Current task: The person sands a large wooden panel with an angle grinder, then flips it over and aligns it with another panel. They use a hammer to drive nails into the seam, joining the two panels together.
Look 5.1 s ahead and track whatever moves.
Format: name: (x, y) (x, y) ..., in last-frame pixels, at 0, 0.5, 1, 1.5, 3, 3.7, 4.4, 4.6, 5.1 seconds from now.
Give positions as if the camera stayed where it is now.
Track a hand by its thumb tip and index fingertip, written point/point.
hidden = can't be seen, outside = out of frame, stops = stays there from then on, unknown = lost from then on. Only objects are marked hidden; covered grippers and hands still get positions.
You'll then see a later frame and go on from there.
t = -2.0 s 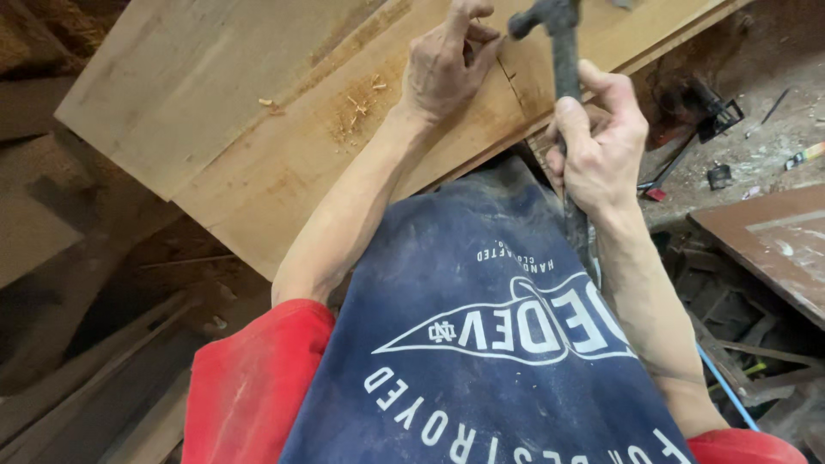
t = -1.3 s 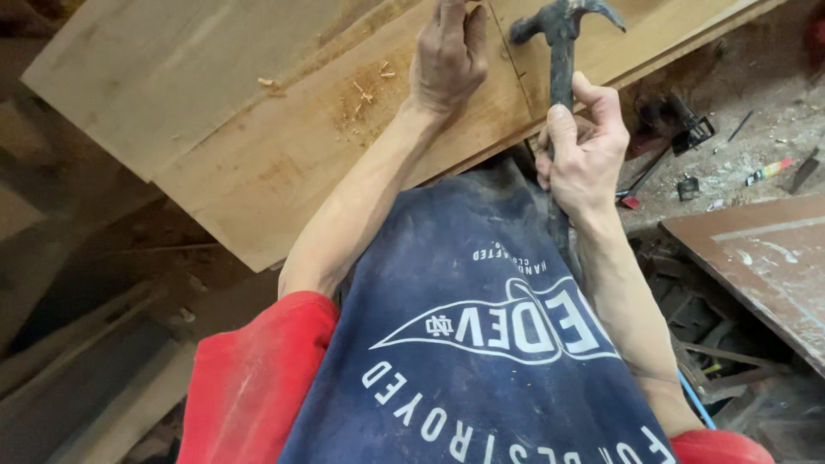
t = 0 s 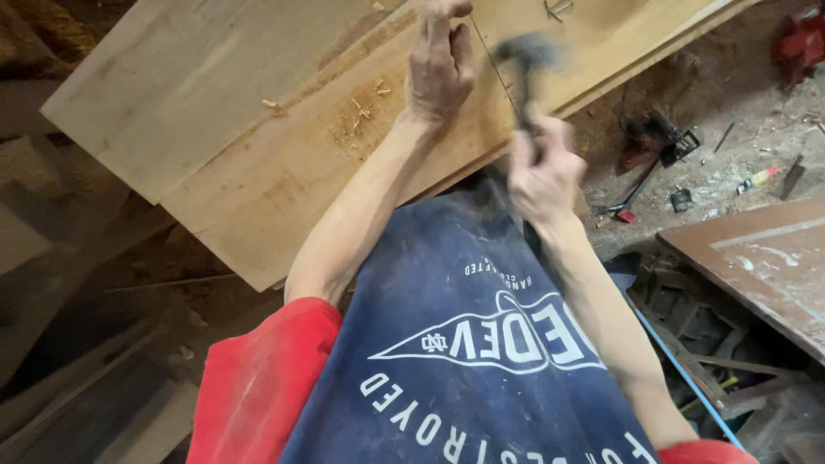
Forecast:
claw hammer: (526, 113) (611, 117) (623, 109) (597, 94) (586, 45) outside outside outside outside
left hand: (455, 32)/(459, 11) (515, 29)/(510, 0) (551, 25)/(556, 9) outside outside outside outside outside outside
right hand: (529, 137)/(543, 113) (596, 131)/(617, 101) (613, 121)/(636, 96) (588, 108)/(606, 79) (551, 65)/(575, 31) outside outside outside outside

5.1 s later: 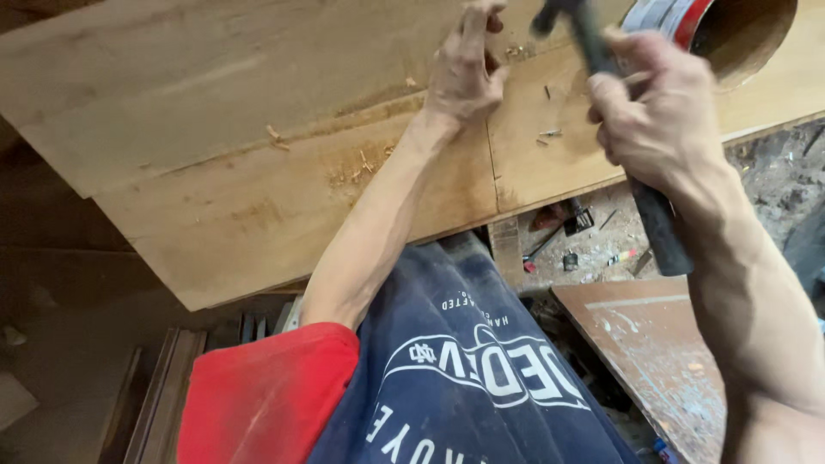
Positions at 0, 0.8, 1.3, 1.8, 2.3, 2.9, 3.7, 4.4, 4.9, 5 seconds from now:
claw hammer: (608, 88) (586, 113) (554, 139) (591, 191) (568, 215) (554, 215) (550, 195) (525, 157) (521, 132) (530, 136)
left hand: (505, 56)/(500, 3) (491, 52)/outside (486, 54)/(489, 5) (527, 98)/(523, 72) (525, 80)/(527, 73) (536, 68)/(534, 47) (530, 30)/(536, 19) (544, 50)/(561, 47) (551, 55)/(595, 31) (555, 60)/(599, 34)
right hand: (601, 75)/(604, 35) (585, 103)/(595, 67) (551, 141)/(567, 116) (579, 202)/(603, 179) (559, 222)/(577, 206) (547, 218)/(566, 202) (542, 199)/(565, 184) (513, 156)/(543, 150) (507, 131)/(538, 127) (513, 131)/(542, 129)

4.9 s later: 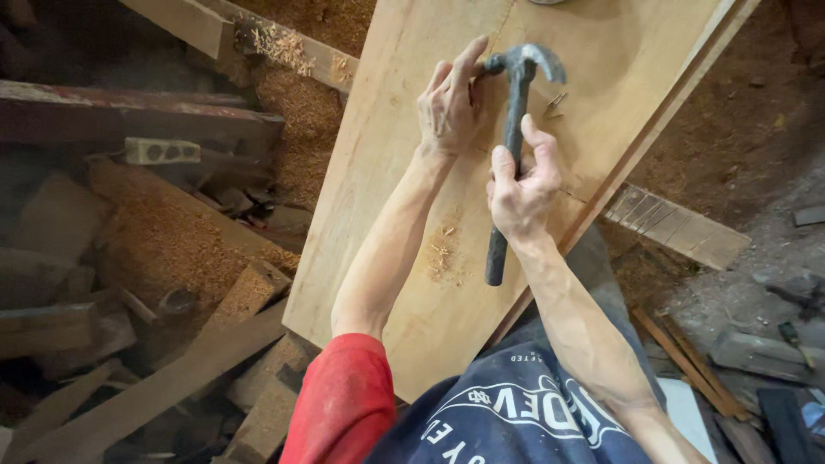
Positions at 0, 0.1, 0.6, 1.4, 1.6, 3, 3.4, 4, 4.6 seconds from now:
claw hammer: (513, 142) (522, 138) (534, 140) (532, 140) (487, 138) (491, 146) (624, 154) (757, 19) (715, 94)
left hand: (483, 75)/(480, 36) (487, 75)/(480, 37) (472, 65)/(443, 36) (455, 68)/(435, 35) (450, 63)/(425, 36) (447, 59)/(424, 38) (513, 2)/outside (558, 37)/(542, 13) (556, 105)/(552, 100)
right hand: (500, 153)/(525, 123) (502, 149)/(528, 122) (522, 145)/(552, 123) (507, 151)/(532, 130) (496, 145)/(517, 124) (493, 142)/(514, 116) (608, 162)/(637, 129) (729, 42)/outside (688, 111)/(730, 58)

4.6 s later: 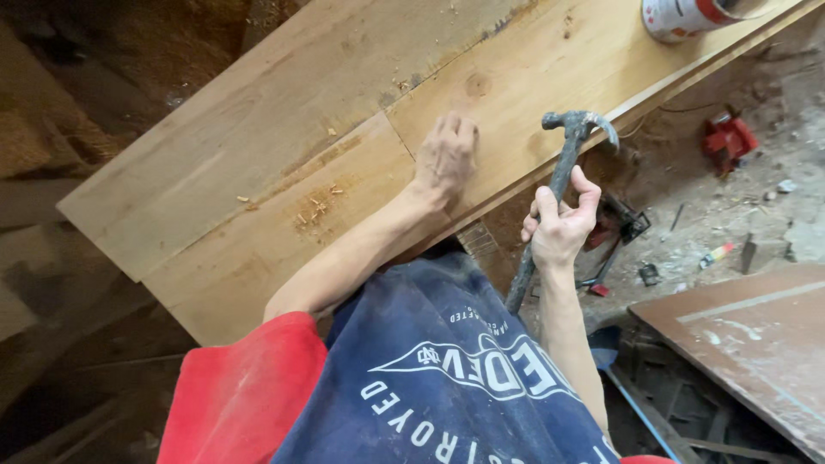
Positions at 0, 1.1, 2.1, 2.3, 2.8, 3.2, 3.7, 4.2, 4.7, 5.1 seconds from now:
claw hammer: (558, 187) (554, 97) (523, 37) (520, 33) (523, 23) outside (529, 19) (521, 50) (513, 42) (517, 74)
left hand: (469, 138)/(469, 133) (455, 37)/(450, 17) (462, 38)/(440, 11) (462, 41)/(435, 15) (466, 49)/(437, 6) (450, 48)/(433, 4) (439, 50)/(432, 18) (436, 50)/(430, 18) stops
right hand: (542, 189)/(573, 170) (538, 100)/(558, 63) (504, 28)/outside (496, 21)/outside (496, 3)/outside outside (502, 10)/outside (507, 33)/(504, 7) (506, 39)/(505, 11) (504, 58)/(503, 32)

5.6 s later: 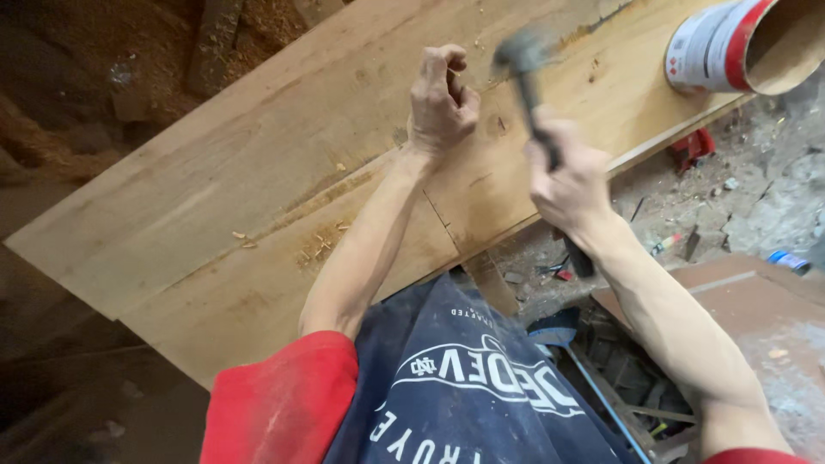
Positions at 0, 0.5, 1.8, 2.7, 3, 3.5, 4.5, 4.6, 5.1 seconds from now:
claw hammer: (547, 142) (542, 156) (546, 216) (549, 179) (524, 153) (526, 152) (510, 132) (531, 168) (525, 149)
small metal nail: hidden hidden (519, 58) (541, 65) (540, 67) (541, 73) (529, 66) stops
left hand: (457, 89)/(459, 61) (458, 88)/(458, 59) (505, 58)/(512, 47) (520, 69)/(539, 63) (527, 70)/(540, 67) (527, 72)/(537, 65) (503, 22)/(515, 6) (503, 23)/(512, 6) (500, 11)/outside
right hand: (538, 139)/(546, 114) (533, 155)/(543, 129) (542, 216)/(551, 198) (541, 178)/(563, 160) (519, 155)/(540, 143) (518, 148)/(538, 140) (509, 142)/(537, 144) (513, 149)/(543, 152) (511, 137)/(536, 136)

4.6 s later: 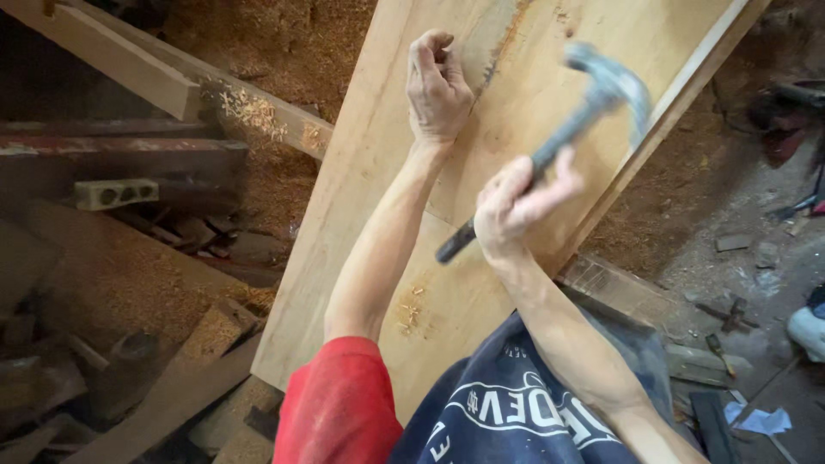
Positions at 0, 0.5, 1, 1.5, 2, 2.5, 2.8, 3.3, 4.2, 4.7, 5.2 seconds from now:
claw hammer: (541, 157) (524, 143) (502, 151) (506, 151) (503, 173) (490, 223) (501, 228) (616, 234) (583, 248) (533, 273) (506, 289)
left hand: (449, 47)/(443, 31) (441, 40)/(432, 22) (441, 49)/(426, 27) (439, 45)/(423, 21) (383, 133)/(375, 124) (442, 259)/(411, 241) (444, 259)/(418, 244) (516, 184)/(510, 180) (419, 236)/(420, 224) (417, 195)/(418, 182) (420, 191)/(411, 188)
right hand: (509, 150)/(547, 133) (500, 141)/(530, 123) (493, 148)/(521, 126) (502, 140)/(527, 117) (500, 174)/(506, 147) (485, 224)/(484, 203) (493, 225)/(496, 205) (615, 242)/(629, 217) (570, 257)/(592, 232) (520, 283)/(543, 259) (491, 297)/(514, 273)

